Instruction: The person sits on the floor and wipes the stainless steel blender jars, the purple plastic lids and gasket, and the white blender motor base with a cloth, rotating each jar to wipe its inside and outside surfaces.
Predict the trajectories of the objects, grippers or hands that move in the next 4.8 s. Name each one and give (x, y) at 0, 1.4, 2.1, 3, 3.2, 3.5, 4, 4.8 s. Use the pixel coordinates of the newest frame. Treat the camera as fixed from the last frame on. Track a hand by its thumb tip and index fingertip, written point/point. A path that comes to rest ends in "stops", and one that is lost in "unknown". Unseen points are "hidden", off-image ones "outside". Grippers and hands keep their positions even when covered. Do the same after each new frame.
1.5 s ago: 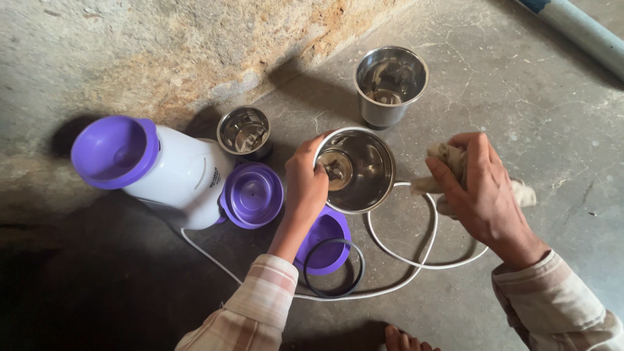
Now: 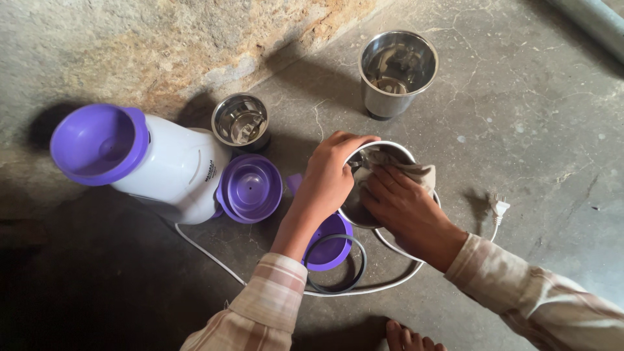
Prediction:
steel blender jar with purple handle: (375, 180) (397, 174) (383, 183) (384, 184) (381, 185) (374, 178) (358, 180) (357, 183)
beige wiping cloth: (398, 175) (369, 238) (358, 244) (372, 243) (390, 240) (433, 177) (480, 188) (404, 179)
left hand: (342, 166)/(375, 137) (375, 155)/(356, 101) (369, 161)/(387, 137) (361, 162)/(391, 139) (360, 162)/(387, 139) (351, 153)/(377, 129) (336, 154)/(363, 137) (342, 155)/(370, 140)
right hand: (381, 215)/(364, 190) (363, 213)/(352, 201) (344, 221)/(330, 202) (350, 236)/(346, 215) (382, 235)/(365, 212) (410, 229)/(391, 192) (474, 201)/(468, 175) (388, 167)/(400, 145)

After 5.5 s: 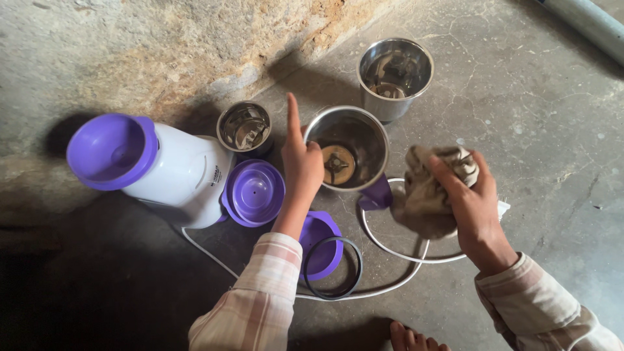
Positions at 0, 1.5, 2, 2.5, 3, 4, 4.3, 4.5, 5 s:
steel blender jar with purple handle: (344, 151) (333, 145) (335, 142) (343, 143) stops
beige wiping cloth: (432, 190) (389, 189) (410, 219) (386, 201) (375, 201) (372, 203) (371, 204) (374, 203) (412, 166)
left hand: (309, 147)/(288, 97) (288, 112)/(296, 116) (286, 115)/(297, 120) (311, 109)/(300, 89) (318, 116)/(319, 100) (316, 118)/(318, 98) (316, 119)/(318, 98) (317, 112)/(314, 88) (318, 106)/(315, 106)
right hand: (434, 162)/(438, 156) (365, 205)/(355, 186) (397, 226)/(396, 204) (376, 204)/(372, 173) (361, 206)/(366, 167) (361, 206)/(369, 165) (358, 210)/(367, 165) (365, 218)/(369, 175) (404, 162)/(415, 142)

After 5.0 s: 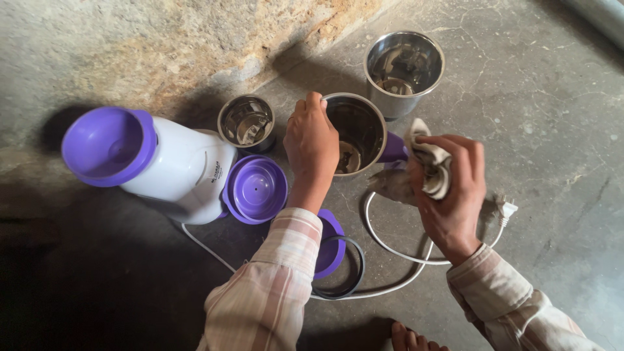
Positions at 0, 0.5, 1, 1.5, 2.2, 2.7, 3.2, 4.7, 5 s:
beige wiping cloth: (421, 170) (410, 193) (396, 194) (398, 174) (400, 180) (399, 177) (418, 191) stops
right hand: (413, 164)/(425, 145) (392, 194)/(401, 177) (381, 191)/(385, 169) (384, 168)/(400, 130) (387, 172)/(395, 132) (377, 171)/(397, 136) (402, 178)/(410, 142) (398, 169)/(395, 141) (392, 173)/(396, 143)

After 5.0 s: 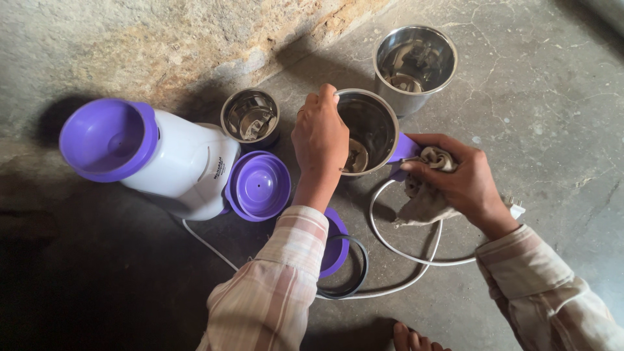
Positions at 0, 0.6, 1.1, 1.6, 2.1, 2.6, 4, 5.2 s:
steel blender jar with purple handle: (360, 136) (359, 136) (359, 134) (361, 137) (360, 135) (360, 133) (361, 132) (305, 161)
beige wiping cloth: (428, 186) (419, 196) (458, 145) (407, 186) (411, 209) (424, 168) (403, 206) (360, 199)
left hand: (335, 99)/(331, 97) (335, 100)/(332, 97) (333, 98)/(329, 97) (336, 99)/(332, 99) (336, 98)/(331, 98) (336, 97)/(331, 97) (330, 112)/(314, 65) (282, 163)/(268, 131)
right hand: (404, 171)/(408, 141) (426, 152)/(413, 147) (481, 102)/(477, 102) (433, 142)/(412, 149) (436, 170)/(423, 173) (416, 151)/(431, 117) (400, 182)/(408, 168) (360, 197)/(354, 163)

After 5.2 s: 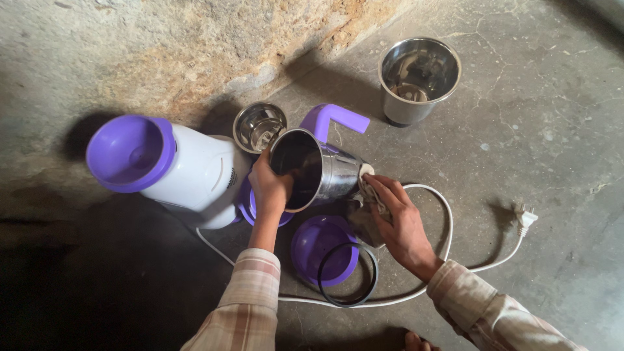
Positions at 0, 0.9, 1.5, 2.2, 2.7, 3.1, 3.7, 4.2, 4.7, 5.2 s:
steel blender jar with purple handle: (314, 171) (313, 172) (311, 170) (318, 171) (309, 168) (322, 162) (328, 153) (322, 151) (333, 160) (326, 166)
beige wiping cloth: (369, 207) (365, 203) (356, 192) (359, 185) (354, 180) (368, 183) (377, 189) (372, 195) (384, 215) (372, 190)
left hand: (292, 173)/(278, 143) (293, 172)/(276, 139) (293, 172)/(282, 142) (301, 170)/(281, 140) (294, 170)/(275, 138) (300, 166)/(282, 140) (307, 165)/(271, 126) (292, 138)/(278, 120) (298, 157)/(283, 141) (310, 170)/(297, 134)
right hand: (368, 205)/(362, 172) (367, 192)/(361, 167) (366, 204)/(351, 170) (371, 211)/(356, 162) (369, 216)/(345, 164) (378, 208)/(362, 150) (386, 208)/(374, 149) (379, 203)/(368, 146) (387, 221)/(381, 164) (380, 224)/(363, 160)

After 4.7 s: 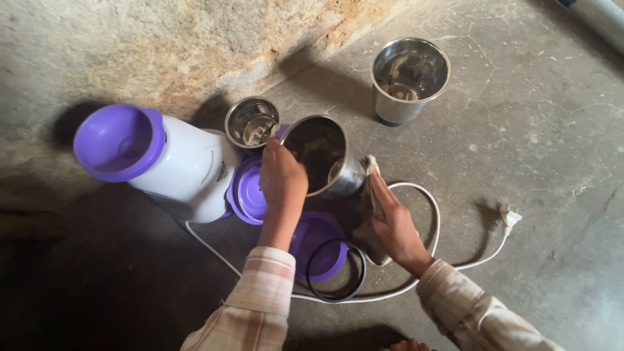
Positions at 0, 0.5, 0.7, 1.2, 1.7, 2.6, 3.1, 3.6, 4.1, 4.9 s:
steel blender jar with purple handle: (324, 159) (317, 164) (319, 171) (319, 165) (318, 159) (320, 160) (315, 155) (331, 164) (341, 161) (332, 146)
beige wiping cloth: (372, 213) (360, 188) (372, 204) (369, 200) (366, 196) (371, 194) (361, 197) (384, 208) (387, 212) (367, 216)
left hand: (290, 155)/(275, 138) (301, 168)/(289, 132) (297, 170)/(287, 134) (292, 160)/(283, 129) (295, 153)/(286, 127) (295, 153)/(282, 126) (296, 153)/(281, 129) (309, 151)/(302, 130) (314, 144)/(309, 125) (298, 134)/(292, 132)
right hand: (376, 219)/(370, 163) (367, 221)/(352, 158) (381, 218)/(364, 161) (377, 211)/(361, 159) (376, 203)/(359, 156) (369, 218)/(360, 160) (349, 236)/(342, 180) (378, 182)/(357, 131) (380, 196)/(375, 146) (365, 212)/(381, 154)

